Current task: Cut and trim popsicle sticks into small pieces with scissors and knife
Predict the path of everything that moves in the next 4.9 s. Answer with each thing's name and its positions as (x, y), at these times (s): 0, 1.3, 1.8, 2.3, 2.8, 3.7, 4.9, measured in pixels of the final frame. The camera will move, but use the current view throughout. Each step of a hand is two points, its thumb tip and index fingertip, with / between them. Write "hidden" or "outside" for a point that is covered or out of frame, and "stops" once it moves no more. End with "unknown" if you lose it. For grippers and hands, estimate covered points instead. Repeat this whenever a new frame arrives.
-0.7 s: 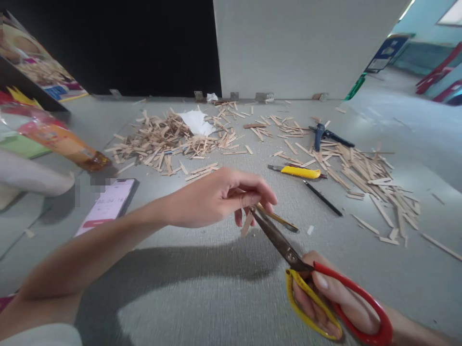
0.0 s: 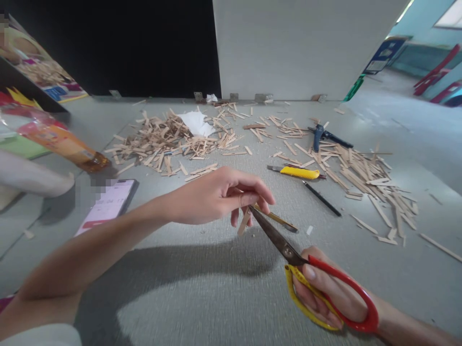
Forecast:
red and yellow handled scissors: (305, 266) (308, 270) (305, 271) (303, 273) (296, 272) (301, 265) (305, 268)
short popsicle stick piece: (245, 220) (252, 218) (249, 219) (240, 221) (231, 227) (236, 223) (260, 207)
left hand: (267, 202)/(274, 209) (270, 196)/(275, 200) (263, 197)/(276, 203) (257, 203)/(275, 211) (248, 215)/(262, 229) (254, 205)/(263, 218) (260, 183)/(268, 178)
right hand: (298, 262)/(316, 310) (309, 272)/(307, 307) (298, 271)/(305, 303) (296, 270)/(301, 292) (290, 274)/(310, 305) (290, 264)/(314, 300) (315, 279)/(299, 296)

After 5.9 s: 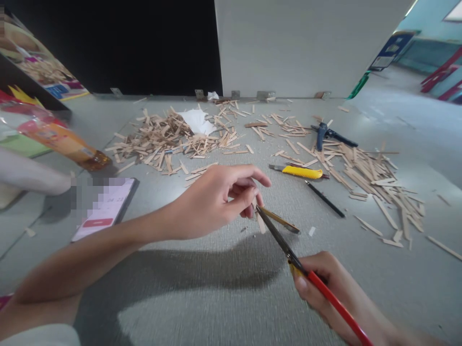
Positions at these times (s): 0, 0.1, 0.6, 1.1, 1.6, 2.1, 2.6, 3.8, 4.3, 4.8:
short popsicle stick piece: (259, 217) (259, 217) (261, 216) (252, 216) (255, 217) (255, 202) (259, 208) (264, 215) (261, 213) (260, 208)
left hand: (254, 196)/(269, 193) (254, 195)/(269, 192) (263, 186)/(269, 197) (263, 187)/(260, 201) (264, 186)/(256, 201) (277, 183)/(250, 196) (266, 189)/(253, 203) (267, 189)/(255, 205) (263, 195)/(264, 214) (263, 189)/(263, 207)
right hand: (287, 284)/(318, 299) (286, 283)/(318, 297) (288, 267)/(320, 293) (302, 270)/(309, 300) (317, 306)/(303, 301) (302, 293)/(296, 299) (286, 289)/(307, 302) (278, 274)/(314, 297) (285, 270)/(317, 303) (305, 277)/(306, 297)

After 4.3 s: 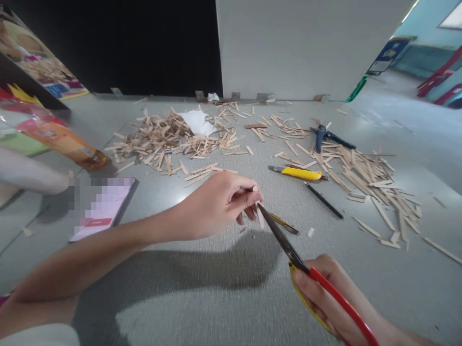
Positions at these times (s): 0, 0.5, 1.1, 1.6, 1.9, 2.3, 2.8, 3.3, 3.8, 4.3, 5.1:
short popsicle stick piece: (260, 213) (259, 209) (262, 213) (263, 212) (263, 213) (262, 210) (262, 213) (250, 223) (253, 220) (249, 220) (252, 213)
left hand: (263, 196)/(263, 215) (262, 190)/(262, 207) (264, 193)/(265, 211) (262, 193)/(264, 212) (264, 192)/(265, 212) (265, 193)/(265, 213) (268, 195)/(266, 214) (265, 200)/(251, 221) (264, 193)/(263, 217) (263, 196)/(259, 217) (269, 194)/(265, 213)
right hand: (283, 270)/(316, 304) (304, 277)/(304, 298) (287, 271)/(307, 297) (289, 265)/(311, 302) (292, 270)/(312, 304) (292, 271)/(298, 296) (287, 269)/(310, 300) (293, 275)/(319, 321) (303, 280)/(295, 305) (287, 276)/(302, 308) (305, 266)/(322, 320)

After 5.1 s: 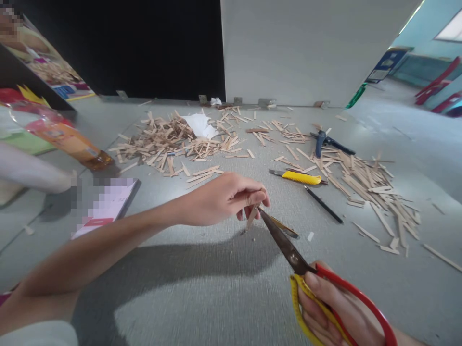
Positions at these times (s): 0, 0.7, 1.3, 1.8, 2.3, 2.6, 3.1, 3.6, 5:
red and yellow handled scissors: (307, 277) (301, 272) (301, 271) (299, 274) (304, 274) (301, 274) (300, 270) (300, 269) (305, 274)
short popsicle stick piece: (253, 214) (253, 220) (256, 219) (254, 220) (255, 219) (258, 217) (262, 212) (263, 211) (263, 200)
left hand: (269, 196)/(265, 215) (266, 193)/(265, 214) (265, 195)/(265, 215) (268, 199)/(263, 219) (267, 191)/(265, 212) (269, 189)/(267, 211) (268, 191)/(266, 209) (268, 194)/(267, 209) (255, 183)/(255, 200)
right hand: (304, 267)/(320, 323) (294, 271)/(304, 309) (290, 266)/(302, 303) (285, 269)/(310, 312) (301, 273)/(302, 308) (304, 276)/(299, 308) (290, 266)/(298, 302) (286, 264)/(303, 300) (307, 288)/(295, 303)

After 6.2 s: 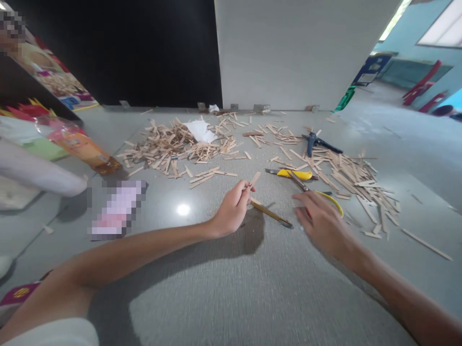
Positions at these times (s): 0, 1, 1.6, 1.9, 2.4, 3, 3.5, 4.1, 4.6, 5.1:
short popsicle stick piece: (255, 181) (250, 187) (252, 191) (251, 196) (252, 198) (251, 194) (251, 193) (251, 188) (250, 187) (245, 183)
slim metal craft knife: (271, 214) (270, 205) (268, 208) (265, 213) (264, 213) stops
left hand: (249, 187)/(254, 195) (247, 193)/(250, 204) (247, 196)/(247, 210) (244, 201)/(240, 212) (243, 203)/(241, 214) (245, 201)/(241, 214) (245, 200)/(242, 214) (248, 195)/(248, 209) (247, 194)/(247, 206) (242, 190)/(244, 201)
right hand: (296, 204)/(287, 199) (271, 210)/(261, 199) (271, 210)/(261, 201) (267, 214)/(257, 205) (265, 216)/(255, 208) (264, 215)/(253, 207) (264, 217)/(253, 206) (265, 217)/(253, 205) (264, 215)/(250, 201) (265, 220)/(252, 204)

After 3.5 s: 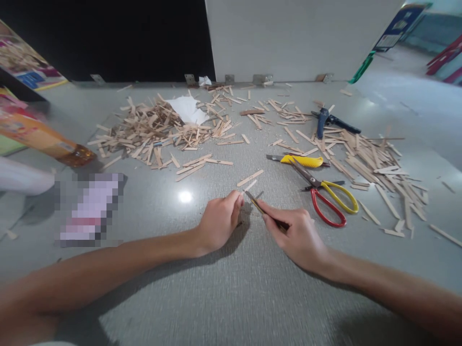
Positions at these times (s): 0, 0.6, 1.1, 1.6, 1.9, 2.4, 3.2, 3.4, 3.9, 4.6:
short popsicle stick piece: (249, 186) (249, 181) (248, 180) (242, 175) (242, 182) (240, 184) (242, 178) (242, 176) (234, 176) (244, 179)
slim metal craft knife: (263, 210) (262, 208) (263, 209) (262, 210) (268, 202) (267, 201) (266, 199) (266, 199) (265, 201) (264, 207)
left hand: (242, 196)/(238, 212) (245, 190)/(246, 206) (244, 188)/(245, 203) (238, 184)/(240, 197) (238, 186)/(230, 204) (232, 185)/(241, 198) (240, 190)/(241, 198) (241, 189)/(240, 202) (241, 187)/(232, 204) (246, 192)/(248, 207)
right hand: (265, 217)/(252, 202) (266, 218)/(252, 202) (264, 216)/(248, 197) (267, 221)/(250, 201) (271, 212)/(258, 193) (270, 211)/(257, 193) (269, 210)/(259, 192) (268, 210)/(258, 193) (269, 212)/(260, 198) (269, 217)/(252, 199)

